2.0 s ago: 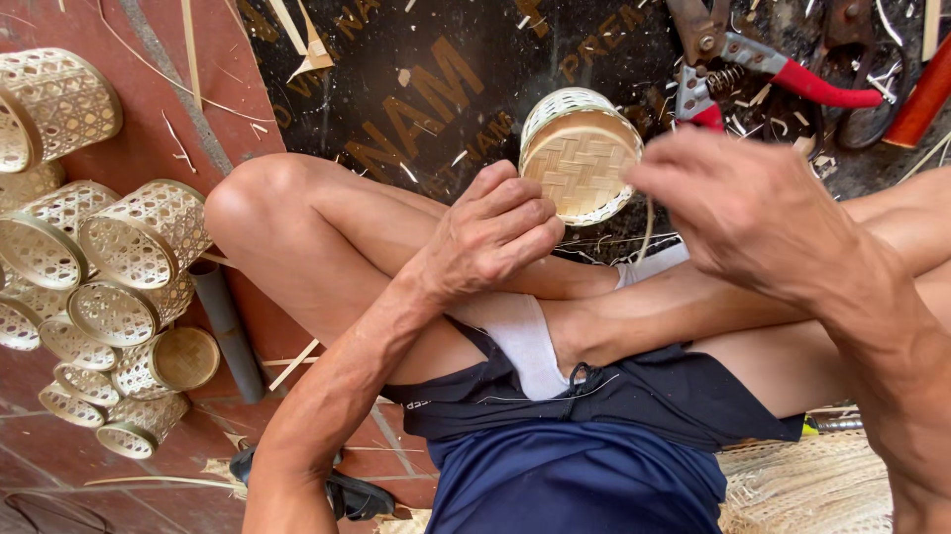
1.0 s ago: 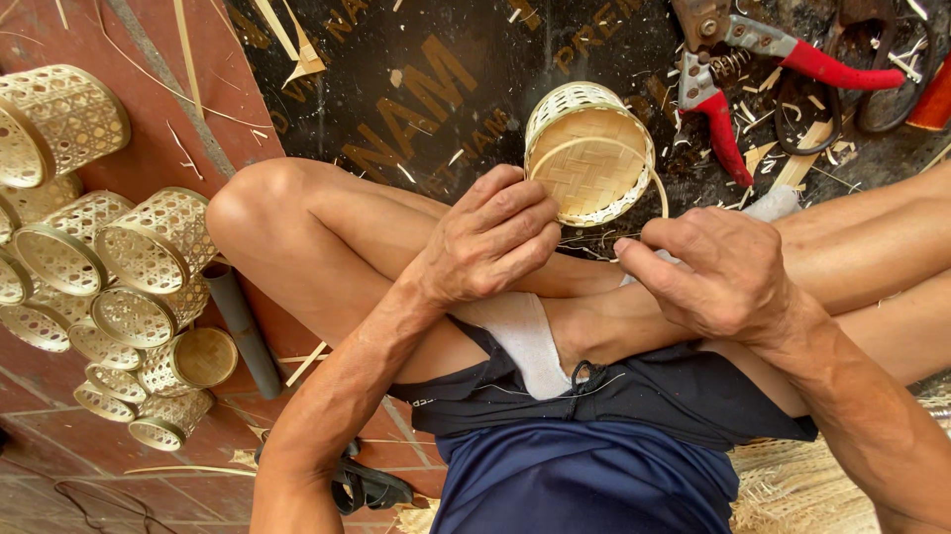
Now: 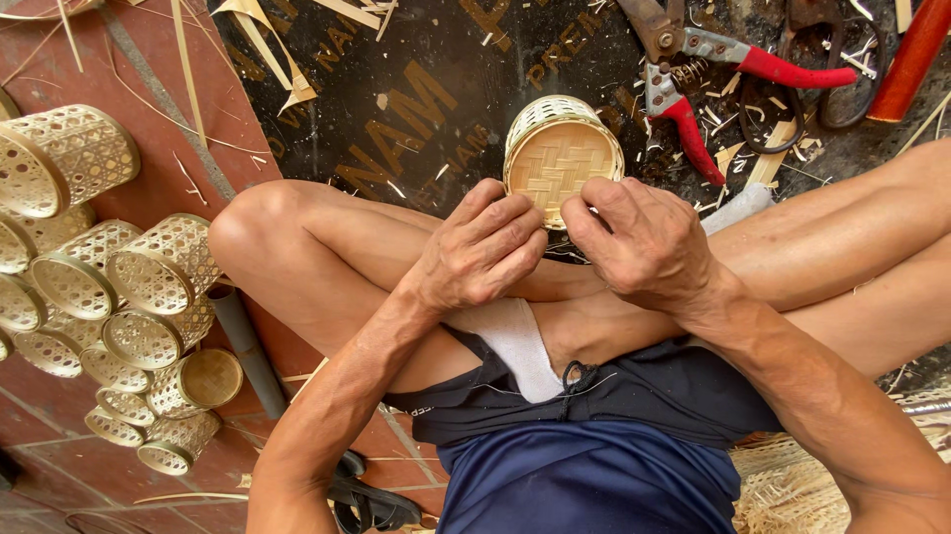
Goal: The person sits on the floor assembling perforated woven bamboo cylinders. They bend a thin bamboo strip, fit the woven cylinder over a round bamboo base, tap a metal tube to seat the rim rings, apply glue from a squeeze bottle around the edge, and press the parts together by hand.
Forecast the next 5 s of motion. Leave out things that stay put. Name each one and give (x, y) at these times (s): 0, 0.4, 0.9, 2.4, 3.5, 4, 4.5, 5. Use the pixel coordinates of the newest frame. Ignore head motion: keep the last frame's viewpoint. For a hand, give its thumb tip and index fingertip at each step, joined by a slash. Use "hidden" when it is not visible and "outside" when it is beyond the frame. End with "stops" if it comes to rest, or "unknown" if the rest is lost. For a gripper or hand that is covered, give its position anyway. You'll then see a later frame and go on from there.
woven bamboo cylinder: (563, 156) (547, 147) (547, 129) (530, 111) (529, 114) (534, 119) (545, 153) (557, 260)
thin curved bamboo strip: (572, 120) (555, 123) (555, 123) (538, 100) (537, 104) (539, 107) (550, 123) hidden
left hand: (535, 245)/(536, 229) (524, 238)/(524, 223) (518, 232)/(521, 214) (506, 204)/(494, 196) (514, 210)/(487, 210) (525, 226)/(514, 212) (530, 245)/(518, 242) (472, 261)/(462, 232)
right hand: (584, 223)/(573, 200) (583, 225)/(575, 214) (585, 227)/(575, 203) (579, 189)/(559, 176) (567, 193)/(560, 183) (571, 194)/(569, 182) (587, 222)/(575, 215) (660, 236)/(648, 213)

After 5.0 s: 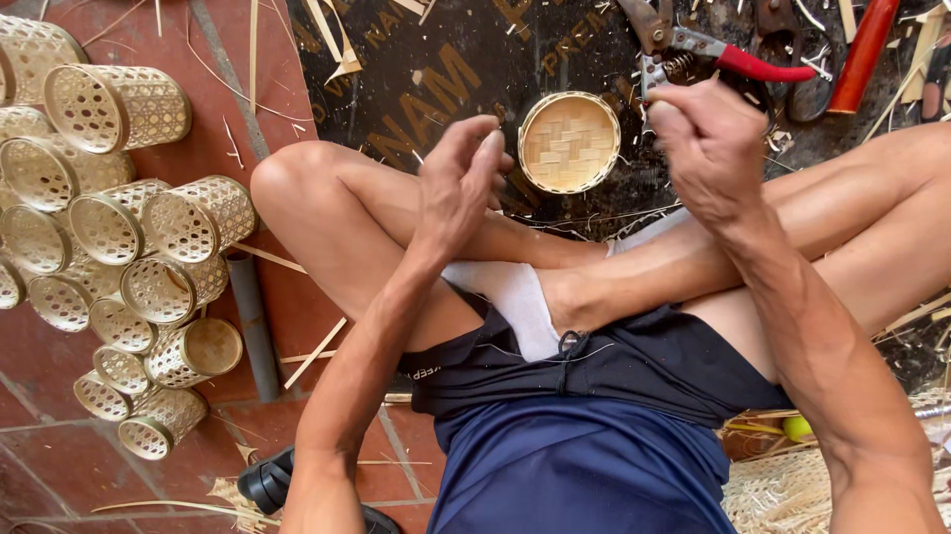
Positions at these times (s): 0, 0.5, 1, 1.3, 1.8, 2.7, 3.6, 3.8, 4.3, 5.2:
woven bamboo cylinder: (569, 142) (619, 206) (576, 157) (551, 109) (570, 119) (585, 111) (589, 114) (605, 115) (565, 157) (590, 141)
left hand: (501, 140)/(494, 120) (520, 242)/(517, 248) (493, 196)/(502, 190) (489, 164)/(499, 133) (522, 154)/(518, 120) (542, 159)/(536, 112) (555, 152)/(543, 115) (556, 134)/(543, 109) (518, 132)/(527, 114) (534, 135)/(543, 124)
right hand: (652, 110)/(642, 93) (665, 259)/(720, 212) (618, 194)/(626, 183) (622, 131)/(608, 105) (548, 212)/(559, 140) (555, 164)/(568, 111) (596, 183)/(603, 141) (638, 118)/(652, 75) (615, 144)/(603, 109) (645, 140)/(646, 97)

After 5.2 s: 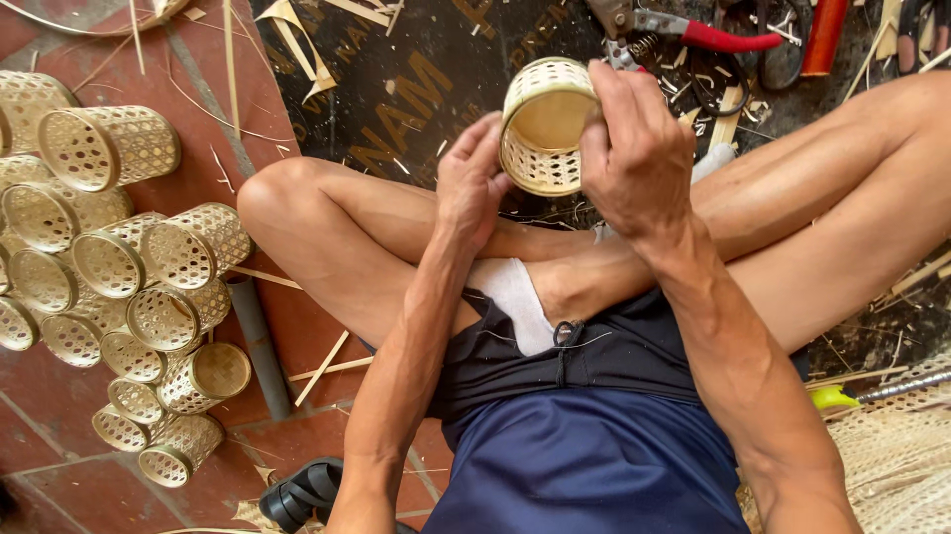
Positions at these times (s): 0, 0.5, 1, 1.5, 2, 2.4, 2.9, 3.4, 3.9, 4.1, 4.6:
woven bamboo cylinder: (550, 126) (598, 95) (600, 112) (522, 128) (533, 131) (557, 139) (549, 152) (550, 155) (540, 124) (492, 124) (490, 127)
thin curved bamboo strip: hidden (534, 179) (364, 31) stops
left hand: (491, 127)/(503, 116) (479, 137)/(490, 131) (486, 160)/(453, 94) (491, 133)/(470, 103) (488, 156)/(506, 121) (510, 179)/(532, 120) (497, 186)/(517, 128) (492, 183)/(522, 133) (536, 162)/(542, 112) (516, 165)/(515, 166) (465, 165)/(418, 108)
right hand: (603, 114)/(597, 66) (644, 84)/(636, 66) (581, 92)/(555, 80) (536, 124)/(538, 79) (576, 103)/(561, 81) (601, 111)/(567, 109) (610, 130)/(563, 117) (602, 155)/(566, 124) (600, 111)/(590, 70) (630, 81)/(625, 58) (629, 58)/(622, 45)

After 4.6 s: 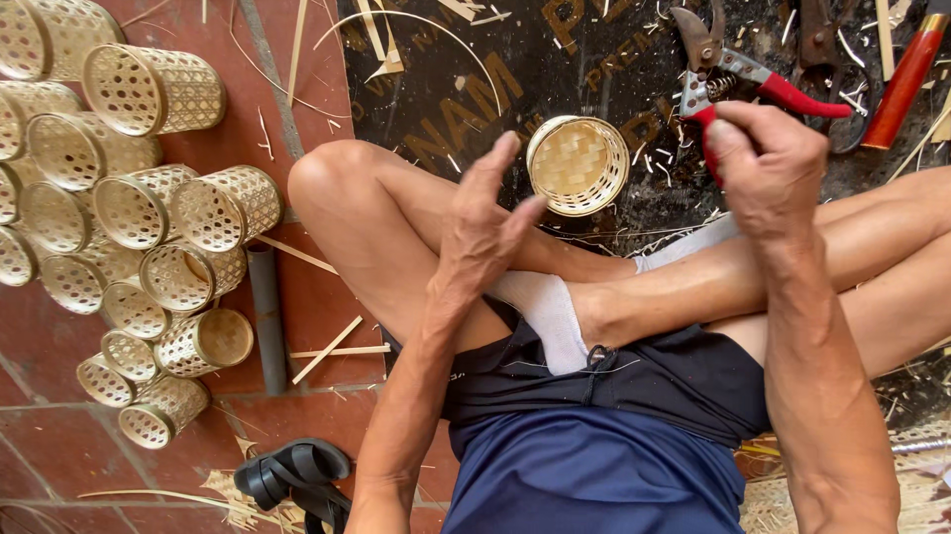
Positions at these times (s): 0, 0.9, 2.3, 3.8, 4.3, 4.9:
woven bamboo cylinder: (576, 165) (583, 168) (621, 141) (604, 209) (614, 201) (613, 196)
left hand: (540, 195)/(511, 134) (534, 153)/(537, 139) (589, 232)/(597, 215) (625, 264)/(628, 250) (631, 264)/(644, 248) (558, 265)/(562, 246)
right hand: (723, 122)/(719, 108) (626, 147)/(631, 130) (728, 111)/(723, 93) outside outside outside

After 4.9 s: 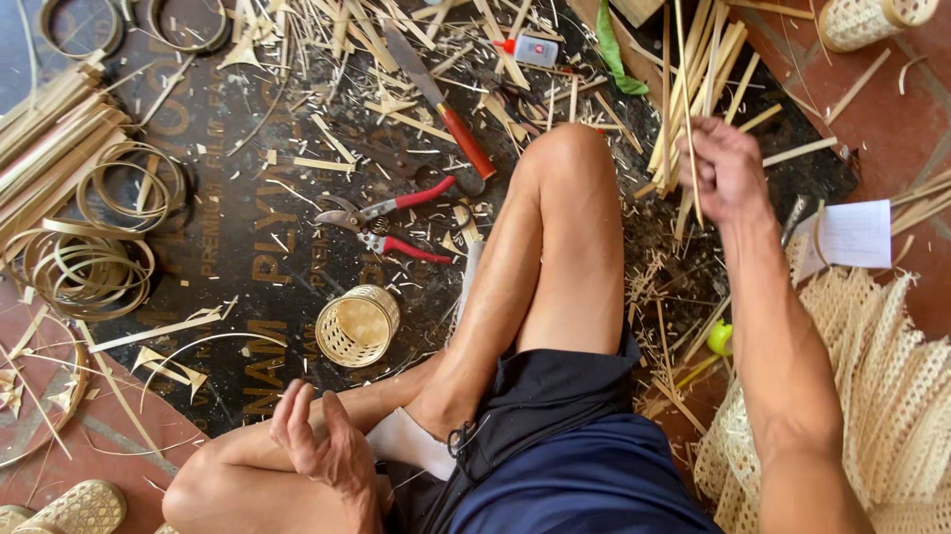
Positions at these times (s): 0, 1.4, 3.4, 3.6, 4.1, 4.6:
flat yellow bamboo strip: (688, 119) (591, 302) hidden (444, 191) (424, 327) (433, 391)
grey tube: hidden hidden outside outside (299, 380) (310, 383)
left hand: (333, 392)/(309, 383) (594, 290)/(597, 298) outside outside (284, 432)/(315, 370) (278, 434)/(338, 393)
right hand: (693, 128)/(682, 125) (634, 320)/(623, 320) unknown

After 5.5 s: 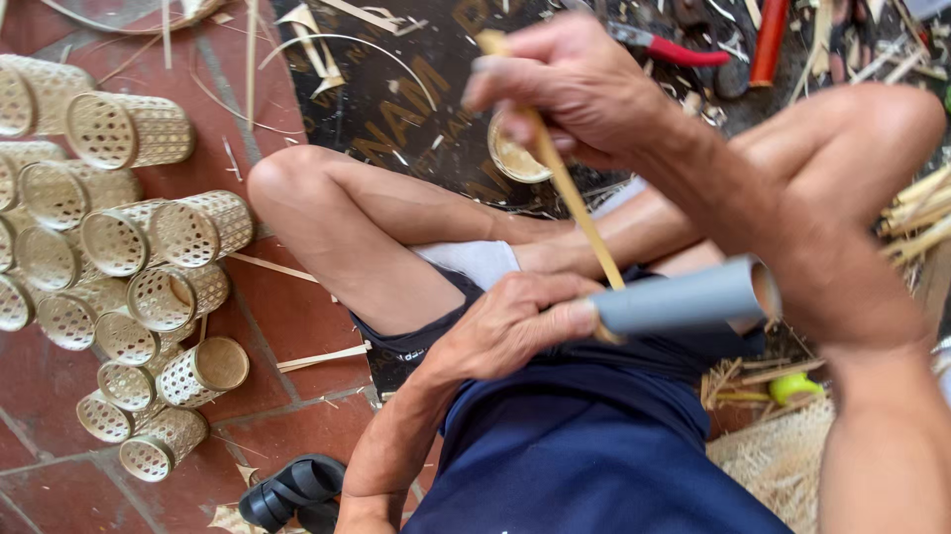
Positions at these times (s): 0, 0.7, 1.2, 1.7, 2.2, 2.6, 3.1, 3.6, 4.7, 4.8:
flat yellow bamboo strip: (572, 200) (588, 311) (542, 156) (569, 213) (519, 207) (502, 175) (500, 185) (406, 118) (371, 108) (378, 113)
grey tube: (654, 306) (609, 280) (492, 154) (576, 154) (553, 178) (361, 238) (284, 234) (202, 251) stops
red-handled pruning shears: (654, 44) (654, 44) (654, 44) (654, 44) (654, 44) (654, 44) (654, 44) (654, 44) (577, 218) (580, 224)
left hand: (574, 304)/(596, 299) (558, 276)/(617, 296) (533, 190)/(532, 121) (544, 208)/(582, 211) (511, 212)/(536, 233) (356, 265)/(369, 247) (299, 259)/(293, 242) (481, 154)/(477, 135) (477, 167)/(456, 153) (478, 170)/(455, 155)
right hand: (503, 84)/(492, 110) (639, 215)/(630, 224) (571, 201)/(565, 181) (596, 229)/(588, 148) (536, 229)/(545, 149) (478, 249)/(483, 230) (496, 232)/(499, 208) (593, 66)/outside (582, 231)/(556, 168) (586, 231)/(561, 175)

